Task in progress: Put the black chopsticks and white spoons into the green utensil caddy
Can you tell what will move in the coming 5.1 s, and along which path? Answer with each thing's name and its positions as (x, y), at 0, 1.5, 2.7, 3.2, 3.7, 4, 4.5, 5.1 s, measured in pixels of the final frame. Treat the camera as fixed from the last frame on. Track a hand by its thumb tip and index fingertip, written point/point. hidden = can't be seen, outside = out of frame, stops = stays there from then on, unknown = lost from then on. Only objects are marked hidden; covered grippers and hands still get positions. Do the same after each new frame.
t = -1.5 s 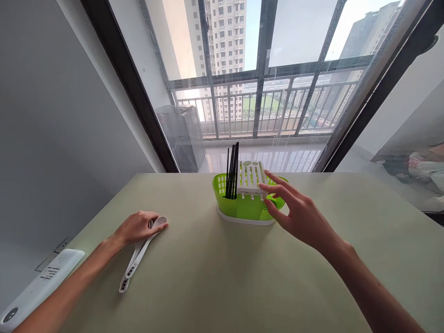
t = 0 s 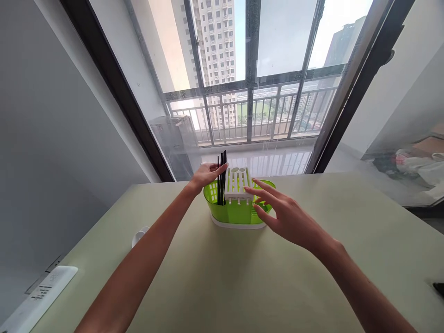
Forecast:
green utensil caddy: (238, 201) (238, 201) (239, 200) (181, 193) (168, 195) stops
bunch of black chopsticks: (222, 179) (154, 273) stops
left hand: (231, 167)/(226, 168) (186, 235)/(175, 241) (247, 200)/(247, 184) (175, 187)/(177, 177) (219, 215)/(224, 201) (248, 228)/(265, 241) (243, 230)/(258, 238) (241, 232)/(254, 234)
right hand: (257, 206)/(244, 191) (258, 210)/(246, 191) (269, 200)/(270, 164) (263, 209)/(258, 176) (244, 235)/(239, 237) (245, 264)/(248, 261) (240, 268)/(239, 263) (228, 258)/(236, 261)

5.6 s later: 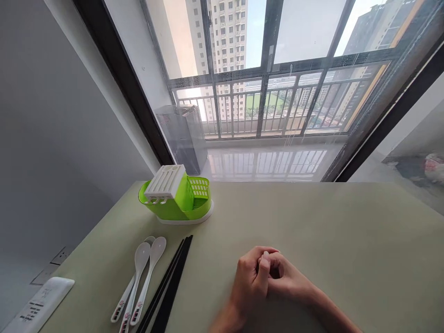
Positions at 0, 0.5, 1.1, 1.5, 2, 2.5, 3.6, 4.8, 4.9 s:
white spoon: (149, 276) (149, 276) (156, 263) (156, 260) (154, 260) (155, 254) (267, 263) (272, 263) (272, 262)
white spoon: (136, 284) (136, 284) (142, 271) (143, 270) (143, 268) (144, 265) (259, 270) hidden hidden
white spoon: (129, 288) (129, 288) (151, 248) (150, 250) (149, 253) (150, 251) hidden hidden hidden
left hand: (269, 253)/(283, 255) (207, 263)/(207, 255) (155, 273)/(136, 277) (151, 273)/(135, 286) (149, 272)/(138, 284) (153, 270)/(152, 283) (263, 276)/(266, 288) (274, 273)/(278, 291) (275, 274)/(279, 295)
right hand: (253, 274)/(260, 287) (258, 280)/(279, 283) (257, 279)/(279, 285) (256, 278)/(279, 285) (257, 277)/(279, 285) (256, 276)/(278, 285) (264, 244)/(254, 251) (261, 247)/(257, 239) (262, 247)/(257, 237)

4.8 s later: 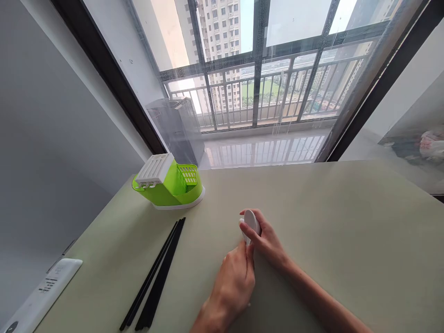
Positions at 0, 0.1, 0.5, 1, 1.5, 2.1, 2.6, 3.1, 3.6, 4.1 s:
white spoon: (251, 236) (251, 235) (255, 244) (257, 261) (262, 262) (260, 268) (258, 265) (262, 274) (262, 269) (259, 266)
white spoon: hidden hidden (257, 260) (257, 262) (241, 255) (254, 275) (252, 267) (250, 266) stops
white spoon: hidden hidden hidden (255, 265) (264, 267) (258, 270) (243, 268) stops
left hand: (252, 244)/(257, 259) (253, 244)/(257, 262) (251, 237)/(257, 260) (249, 233)/(251, 257) (239, 230)/(237, 258) (254, 245)/(246, 270) (252, 243)/(243, 262) (251, 243)/(244, 259) (251, 239)/(250, 252) (252, 239)/(252, 246)
right hand: (241, 223)/(240, 218) (241, 223)/(240, 216) (248, 215)/(249, 225) (251, 213)/(252, 231) (251, 211)/(251, 230) (248, 214)/(252, 232) (246, 216)/(249, 230) (244, 216)/(246, 229) (244, 216)/(242, 227) (243, 219)/(245, 227)

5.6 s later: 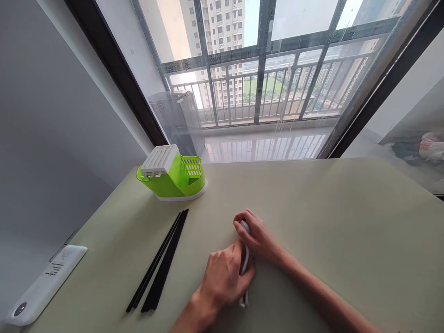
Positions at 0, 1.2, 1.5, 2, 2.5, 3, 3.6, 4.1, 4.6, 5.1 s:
green utensil caddy: (172, 176) (172, 176) (172, 176) (172, 176) (172, 176) (172, 176) (172, 176) (172, 176) (182, 176) (243, 177)
bunch of black chopsticks: (162, 260) (166, 256) (161, 265) (160, 263) (157, 267) (161, 257) (276, 273) (313, 280) (300, 273) (299, 285)
white spoon: (246, 259) (235, 259) stops
white spoon: (244, 265) (222, 271) stops
left hand: (249, 260)/(247, 256) (170, 262)/(150, 256) (161, 272)/(155, 269) (158, 273)/(155, 275) (147, 281)/(152, 279) (163, 262)/(168, 256) (286, 292)/(287, 268) (168, 188)/(158, 170) (177, 169)/(174, 156) (259, 179)/(251, 156)
right hand: (236, 224)/(235, 226) (249, 210)/(247, 212) (249, 211)/(247, 212) (249, 212)/(247, 212) (249, 212)/(247, 211) (252, 212)/(250, 211) (267, 223)/(274, 246) (289, 234)/(300, 257) (286, 247)/(284, 235) (286, 249)/(283, 236)

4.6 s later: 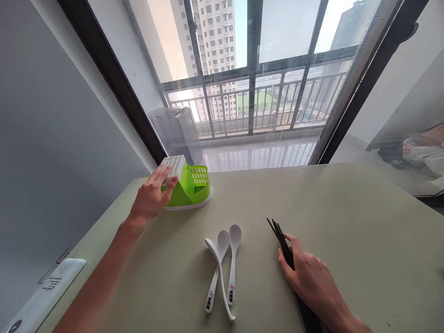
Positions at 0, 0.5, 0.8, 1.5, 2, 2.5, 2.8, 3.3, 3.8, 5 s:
green utensil caddy: (182, 185) (239, 184) (247, 185) stops
bunch of black chopsticks: (295, 273) (294, 283) (297, 285) (285, 279) stops
white spoon: (233, 262) (233, 262) (233, 262) (233, 262) (233, 262) (234, 264) (237, 229) (212, 176) (222, 188) (209, 182)
left hand: (177, 178)/(175, 167) (252, 185)/(244, 164) (255, 186)/(247, 163) (188, 208)/(188, 210) (195, 212)/(196, 213) (197, 214)/(198, 215) (198, 214)/(199, 216) (198, 215)/(200, 217) (199, 216)/(201, 218) (202, 218)/(204, 219)
right hand: (283, 250)/(281, 239) (283, 252)/(280, 239) (287, 253)/(281, 233) (291, 255)/(289, 242) (265, 244)/(263, 237) (238, 231)/(242, 238) (250, 198)/(255, 201) (226, 172)/(225, 174) (231, 188)/(227, 191) (218, 191)/(217, 185)

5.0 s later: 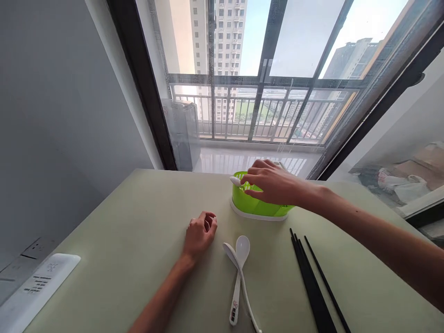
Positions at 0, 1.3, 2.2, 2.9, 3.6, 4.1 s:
bunch of black chopsticks: (314, 284) (314, 284) (314, 284) (311, 278) (300, 264) hidden
white spoon: (237, 181) hidden (259, 287) (258, 282) stops

